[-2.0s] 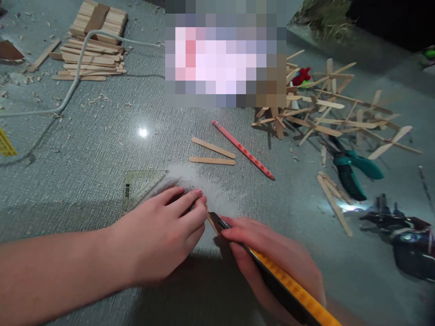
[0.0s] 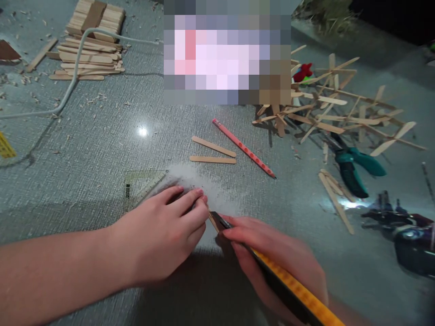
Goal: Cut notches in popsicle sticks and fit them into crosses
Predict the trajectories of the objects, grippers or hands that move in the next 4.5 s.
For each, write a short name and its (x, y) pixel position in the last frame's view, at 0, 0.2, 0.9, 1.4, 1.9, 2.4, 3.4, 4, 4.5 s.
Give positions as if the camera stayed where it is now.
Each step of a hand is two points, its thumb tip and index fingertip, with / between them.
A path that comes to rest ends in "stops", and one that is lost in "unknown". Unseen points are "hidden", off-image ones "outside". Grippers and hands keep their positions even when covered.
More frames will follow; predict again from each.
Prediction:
yellow and black utility knife: (277, 274) (277, 274) (273, 278) (270, 282) (275, 274) (275, 273) (273, 277) (275, 272) (275, 272)
right hand: (237, 240)/(222, 242) (238, 240)/(224, 241) (233, 241)/(218, 238) (238, 250)/(222, 249) (237, 240)/(224, 242) (235, 240)/(221, 239) (241, 250)/(226, 252) (236, 239)/(221, 240) (236, 239)/(222, 238)

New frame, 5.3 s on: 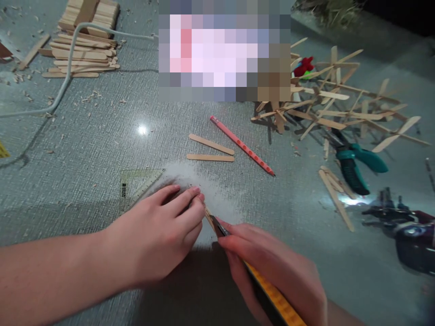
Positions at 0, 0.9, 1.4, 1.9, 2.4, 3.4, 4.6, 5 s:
yellow and black utility knife: (260, 279) (266, 273) (268, 278) (297, 276) (311, 279) (284, 276) (264, 274) (276, 274)
left hand: (190, 230)/(196, 215) (192, 231)/(198, 215) (187, 232)/(199, 213) (201, 261)/(201, 213) (201, 248)/(197, 221) (184, 241)/(206, 218) (195, 221)/(205, 214) (194, 228)/(203, 217)
right hand: (232, 247)/(217, 250) (230, 240)/(216, 242) (236, 249)/(221, 250) (247, 240)/(236, 242) (254, 240)/(242, 241) (237, 240)/(228, 245) (238, 247)/(223, 248) (246, 247)/(232, 250)

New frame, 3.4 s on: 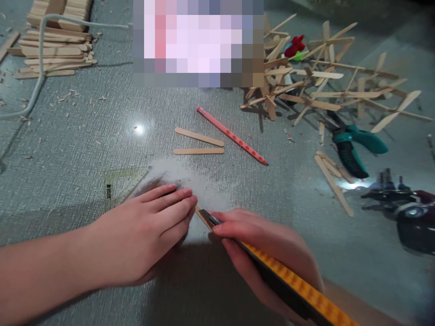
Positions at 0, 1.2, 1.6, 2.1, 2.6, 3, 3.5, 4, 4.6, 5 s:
yellow and black utility knife: (273, 271) (253, 270) (266, 269) (258, 264) (247, 269) (249, 273) (256, 266) (254, 265) (254, 272) (259, 269)
left hand: (175, 240)/(197, 215) (182, 219)/(196, 211) (181, 226)/(194, 214) stops
right hand: (227, 236)/(216, 242) (228, 242)/(211, 246) (237, 242)/(221, 247) (229, 236)/(213, 241) (225, 245)/(206, 246) (226, 246)/(208, 248) (231, 240)/(212, 242) (228, 240)/(209, 240) (232, 246)/(212, 248) (229, 243)/(213, 244)

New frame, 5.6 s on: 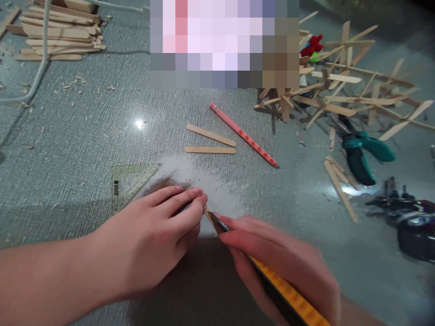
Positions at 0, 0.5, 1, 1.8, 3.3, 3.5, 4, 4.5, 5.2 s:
yellow and black utility knife: (269, 274) (269, 276) (274, 274) (269, 278) (288, 281) (292, 286) (299, 298) (307, 307) (338, 307)
left hand: (193, 227)/(201, 214) (192, 232)/(200, 217) (190, 233)/(199, 217) (190, 229)/(203, 215) (188, 265)/(200, 217) (195, 269)/(199, 216) (197, 280)/(196, 215) (193, 286)/(196, 209) (189, 271)/(197, 204)
right hand: (237, 244)/(221, 243) (242, 248)/(227, 250) (240, 243)/(224, 245) (245, 252)/(224, 253) (238, 244)/(223, 245) (236, 241)/(222, 244) (236, 244)/(224, 251) (239, 251)/(228, 263) (248, 242)/(237, 255)

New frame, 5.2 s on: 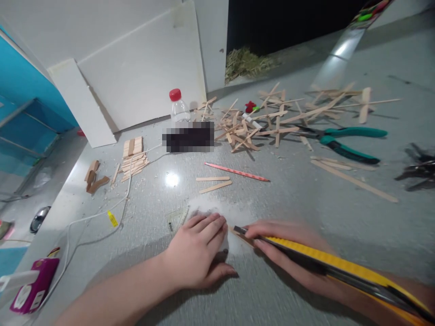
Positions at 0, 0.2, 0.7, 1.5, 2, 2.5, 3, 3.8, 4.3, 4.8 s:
yellow and black utility knife: (319, 262) (320, 259) (306, 255) (298, 253) (297, 253) (297, 254) (289, 260) (296, 254) (290, 254) (294, 257)
left hand: (239, 280)/(228, 227) (239, 276)/(228, 228) (240, 266)/(231, 228) (241, 265)/(231, 228) (242, 265)/(232, 229) (241, 265)/(231, 230) (241, 266)/(231, 229) (244, 267)/(232, 231) (243, 268)/(231, 231) (241, 263)/(231, 229)

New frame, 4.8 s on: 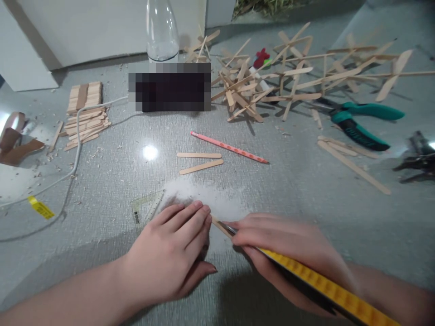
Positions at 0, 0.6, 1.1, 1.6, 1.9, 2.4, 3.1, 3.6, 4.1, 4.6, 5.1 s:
yellow and black utility knife: (298, 273) (316, 268) (316, 267) (307, 275) (300, 275) (285, 282) (277, 284) (262, 290) (271, 284) (266, 284) (266, 288)
wooden popsicle stick: (219, 225) (216, 227) (218, 233) (215, 239) (212, 235) stops
left hand: (220, 267)/(211, 220) (186, 223)/(197, 228) (191, 226)/(198, 232) (197, 228)/(203, 235) (195, 228)/(203, 233) (196, 229)/(203, 234) (199, 239)/(205, 240) (205, 260)/(209, 239) (206, 259)/(208, 244) (205, 258)/(209, 239) (206, 260)/(209, 238)
right hand: (248, 243)/(235, 253) (255, 240)/(239, 243) (256, 240)/(241, 243) (248, 254)/(231, 251) (246, 248)/(233, 255) (240, 252)/(230, 264) (238, 259)/(224, 262) (237, 274)/(220, 264) (243, 269)/(227, 266) (238, 269)/(222, 262) (241, 270)/(225, 264)

